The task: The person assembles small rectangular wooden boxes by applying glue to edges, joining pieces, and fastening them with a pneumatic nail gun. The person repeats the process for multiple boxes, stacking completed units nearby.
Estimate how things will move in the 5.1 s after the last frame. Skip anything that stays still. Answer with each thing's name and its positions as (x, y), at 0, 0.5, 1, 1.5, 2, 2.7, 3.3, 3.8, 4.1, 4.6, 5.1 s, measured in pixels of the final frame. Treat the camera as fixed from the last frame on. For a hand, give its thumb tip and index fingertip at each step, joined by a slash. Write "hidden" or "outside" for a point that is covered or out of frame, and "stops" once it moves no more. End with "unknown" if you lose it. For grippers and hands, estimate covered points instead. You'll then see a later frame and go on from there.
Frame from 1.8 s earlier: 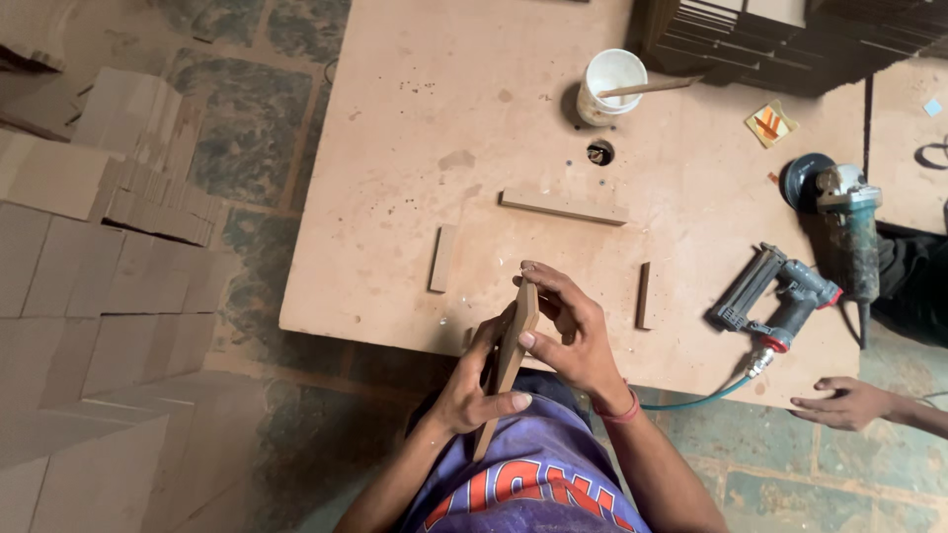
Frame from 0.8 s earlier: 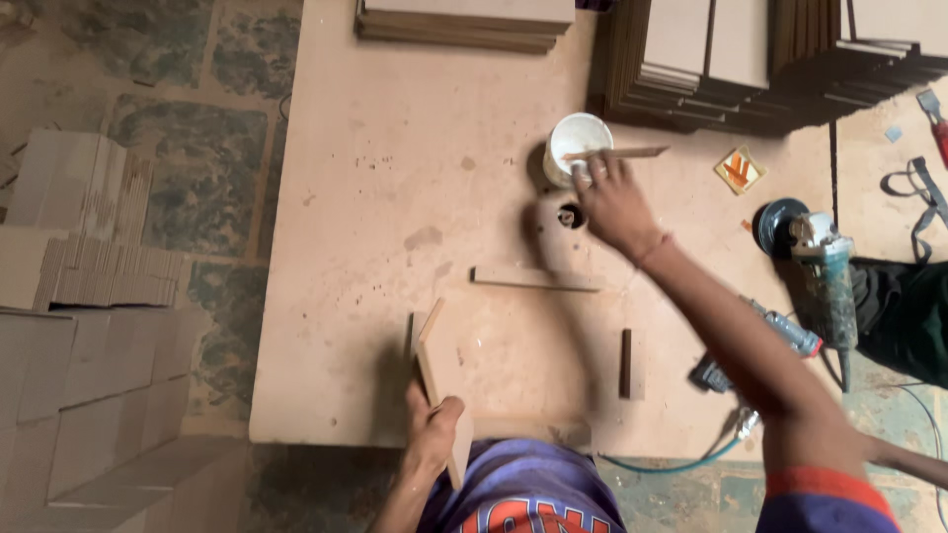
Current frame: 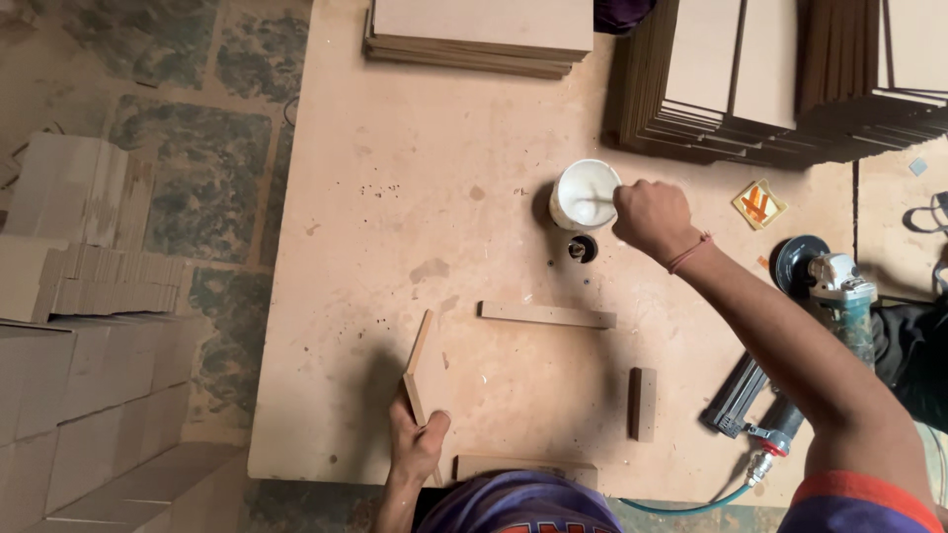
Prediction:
short MDF side panel: (425, 378) (443, 389) (454, 411) (452, 436) (444, 430) (426, 449) (433, 427) (393, 404) (387, 402) (390, 407) (376, 390)
short MDF side panel: (418, 378) (433, 390) (443, 410) (443, 435) (438, 428) (420, 450) (429, 424) (395, 409) (388, 407) (392, 412) (374, 397)
wooden glue stick: (612, 201) (559, 317) (493, 441) (515, 400) (526, 474) (565, 467) outside (511, 452) (495, 521) (512, 480) (530, 505)
left hand: (440, 412)/(437, 375) (450, 423)/(452, 378) (457, 453)/(463, 403) (452, 485)/(461, 413) (439, 459)/(434, 399) (434, 475)/(450, 427) (426, 460)/(416, 398) (351, 415)/(366, 351) (340, 412)/(353, 349) (344, 422)/(358, 347) (369, 405)/(369, 352)
right hand: (632, 211)/(632, 211) (578, 336)/(561, 326) (506, 435)/(498, 408) (530, 400)/(528, 372) (556, 462)/(532, 433) (650, 455)/(584, 444) outside/(587, 506) (523, 451)/(517, 420) (536, 516)/(504, 495) (551, 474)/(521, 448) (551, 494)/(535, 471)

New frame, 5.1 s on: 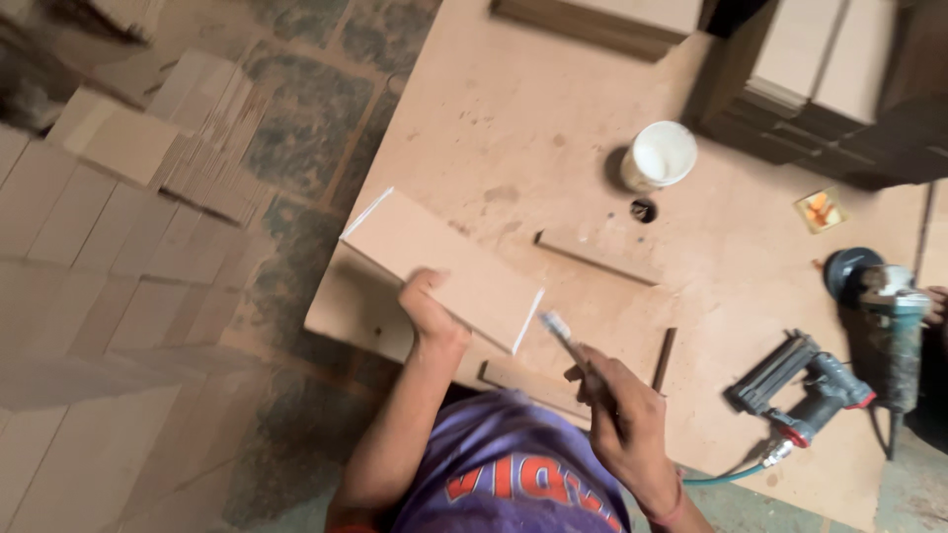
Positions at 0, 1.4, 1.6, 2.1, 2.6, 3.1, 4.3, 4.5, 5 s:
short MDF side panel: (443, 269) (502, 245) (505, 247) (491, 237) (494, 234) (496, 232) (478, 265) (513, 259) (659, 338)
short MDF side panel: (440, 275) (499, 254) (502, 255) (488, 246) (490, 243) (491, 243) (427, 255) (463, 252) (411, 268)
wooden glue stick: (576, 355) (600, 309) (597, 294) (588, 304) (599, 314) (606, 300) (709, 137) stops
left hand: (437, 274)/(443, 241) (486, 257)/(501, 248) (491, 261)/(504, 248) (479, 251)/(492, 238) (476, 247)/(491, 236) (483, 246)/(491, 235) (472, 296)/(467, 270) (485, 291)/(488, 276) (427, 250)/(466, 292)
right hand: (588, 378)/(579, 350) (602, 327)/(610, 298) (597, 313)/(608, 283) (595, 320)/(575, 310) (617, 336)/(601, 307) (613, 324)/(604, 293) (550, 207)/(553, 188) (521, 268)/(516, 252) (666, 336)/(662, 332)

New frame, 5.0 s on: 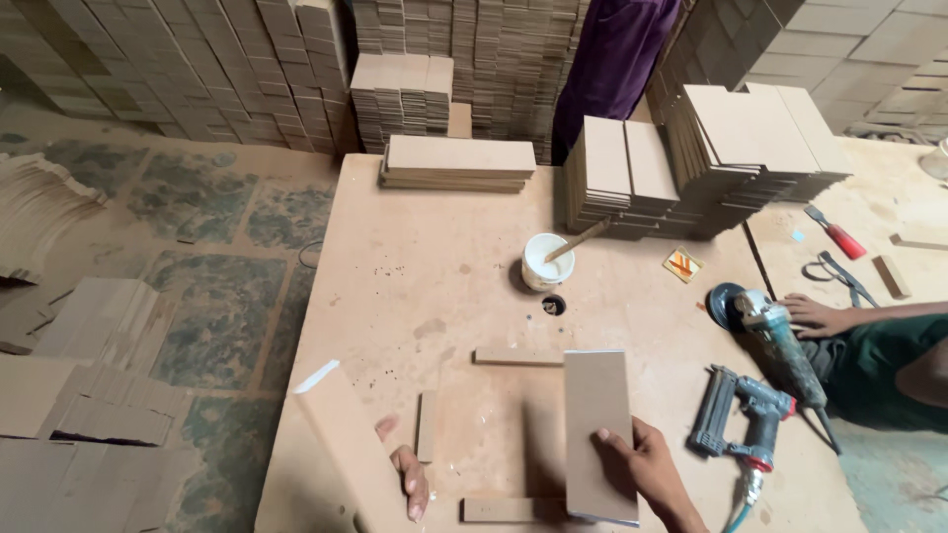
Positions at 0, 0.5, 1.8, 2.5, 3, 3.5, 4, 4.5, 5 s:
short MDF side panel: (600, 434) (650, 464) (610, 442) (602, 439) (596, 437) (596, 437) (596, 437) (596, 437) (594, 446)
short MDF side panel: (353, 452) (384, 466) (422, 420) (419, 388) (417, 368) (417, 418) (424, 416) (428, 407) (444, 400)
long MDF side panel: (461, 154) (461, 154) (461, 154) (441, 169) (427, 196) (533, 354) (521, 380) stops
left hand: (364, 428)/(412, 457) (319, 489)/(368, 433) (420, 471)/(409, 431) unknown
right hand: (602, 430)/(598, 427) (648, 462)/(665, 472) (619, 397)/(668, 380) (439, 211)/(444, 169) (448, 218)/(435, 206) (554, 371)/(529, 352) (544, 399)/(517, 377) (529, 384)/(514, 363) (600, 437)/(626, 430)

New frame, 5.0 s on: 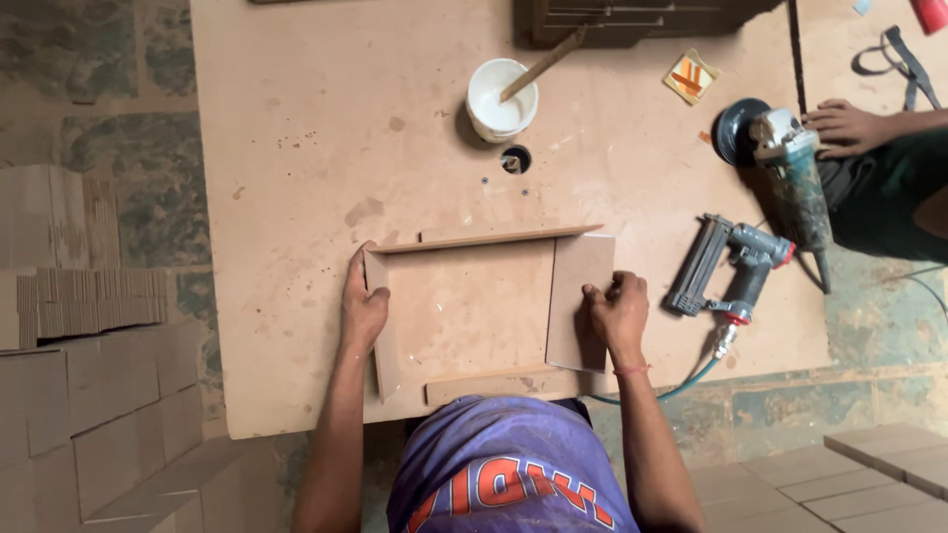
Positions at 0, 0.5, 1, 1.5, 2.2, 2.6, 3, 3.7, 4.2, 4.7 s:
short MDF side panel: (579, 302) (597, 301) (597, 300) (598, 302) (605, 285) stops
short MDF side panel: (381, 323) (383, 323) (382, 317) (377, 323) (362, 333) (337, 300) (337, 300) (337, 300) (337, 300) (414, 284)
long MDF side panel: outside outside outside outside outside outside outside (526, 81) (515, 405) (515, 377)
left hand: (382, 292)/(371, 243) (379, 291)/(371, 239) (380, 288)/(370, 237) (382, 290)/(371, 241) (393, 279)/(363, 249) (319, 289)/(290, 275) (315, 301)/(294, 291) (336, 263)/(312, 240) (347, 291)/(354, 260) (388, 391)/(417, 341)
right hand: (587, 287)/(617, 276) (601, 285)/(608, 237) (600, 278)/(595, 223) (600, 276)/(595, 223) (592, 238)/(631, 190) (393, 27)/outside (375, 5)/outside (457, 141)/(484, 124) (519, 401)/(542, 386) (527, 377)/(545, 362)

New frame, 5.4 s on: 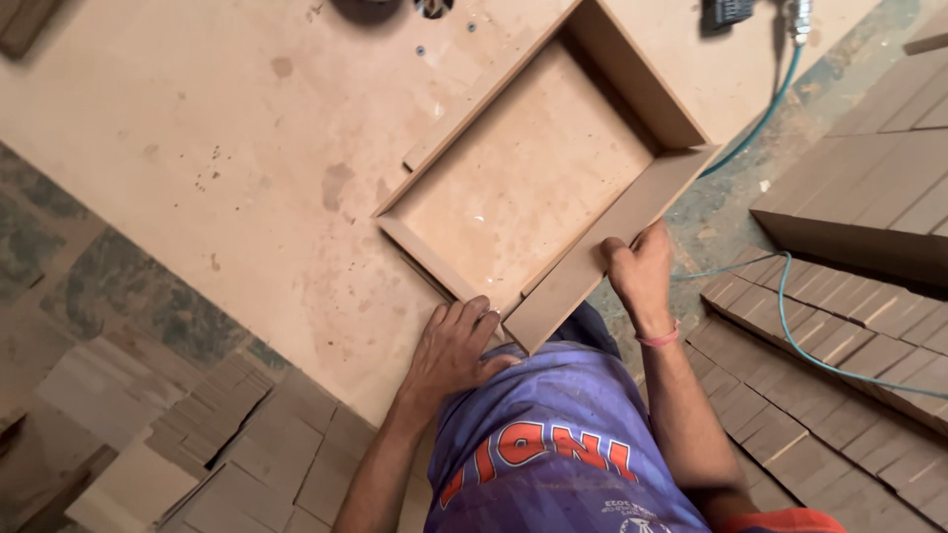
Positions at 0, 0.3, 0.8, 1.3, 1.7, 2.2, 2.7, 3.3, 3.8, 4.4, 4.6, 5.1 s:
short MDF side panel: (436, 264) (436, 273) (422, 282) (417, 272) (483, 294) stops
long MDF side panel: (607, 247) (608, 250) (582, 250) (590, 271) (620, 282) (620, 274) (618, 269) (632, 264) (627, 261) (617, 267) (619, 267) (624, 267)
grey and red pneumatic nail gun: (745, 10) (745, 10) (745, 10) (745, 10) (745, 10) (745, 10) (745, 10) outside outside (755, 148) (751, 149) (763, 145)
left hand: (518, 361)/(495, 313) (514, 361)/(497, 321) (488, 351)/(482, 328) (522, 334)/(503, 303) (731, 218)/(716, 154) (716, 183)/(699, 147) (710, 183)/(698, 143) (711, 178)/(709, 140) (712, 173)/(711, 135) (698, 187)/(703, 141) (703, 183)/(705, 139) (713, 183)/(708, 138)
right hand: (615, 243)/(626, 221) (605, 245)/(633, 236) (574, 240)/(629, 209) (664, 195)/(669, 177) (711, 183)/(709, 168) (700, 177)/(690, 173) (697, 175)/(688, 172) outside outside/(787, 1) (768, 156)/(748, 152) (764, 157)/(744, 153) (776, 157)/(757, 150)

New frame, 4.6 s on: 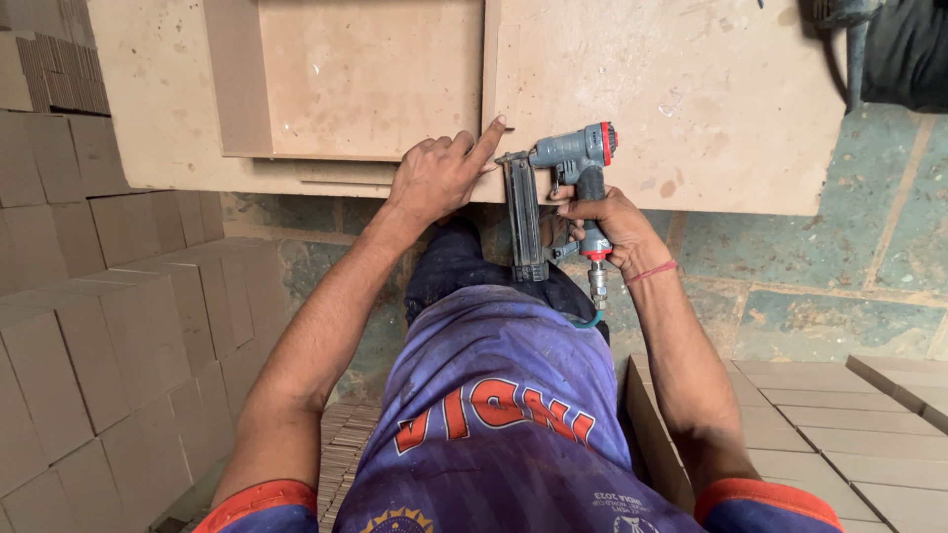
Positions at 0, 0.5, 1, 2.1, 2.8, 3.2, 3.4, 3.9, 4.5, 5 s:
long MDF side panel: (351, 157) (351, 158) (353, 155) (354, 159) (374, 154) stops
grey and red pneumatic nail gun: (560, 194) (566, 193) (562, 192) (591, 191) (561, 225) stops
left hand: (487, 170)/(499, 117) (486, 171)/(490, 107) (485, 163)/(489, 106) (478, 151)/(487, 104) (516, 213)/(506, 206) (511, 211)/(504, 206) (511, 211)/(507, 207) (511, 213)/(505, 208) (506, 219)/(498, 208) (505, 220)/(497, 207)
right hand: (565, 211)/(557, 196) (569, 216)/(564, 199) (566, 219)/(562, 200) (593, 217)/(589, 194) (545, 264)/(533, 213) (549, 263)/(538, 215) (550, 261)/(540, 219) (555, 272)/(544, 217) (555, 267)/(542, 223) (556, 267)/(544, 225)

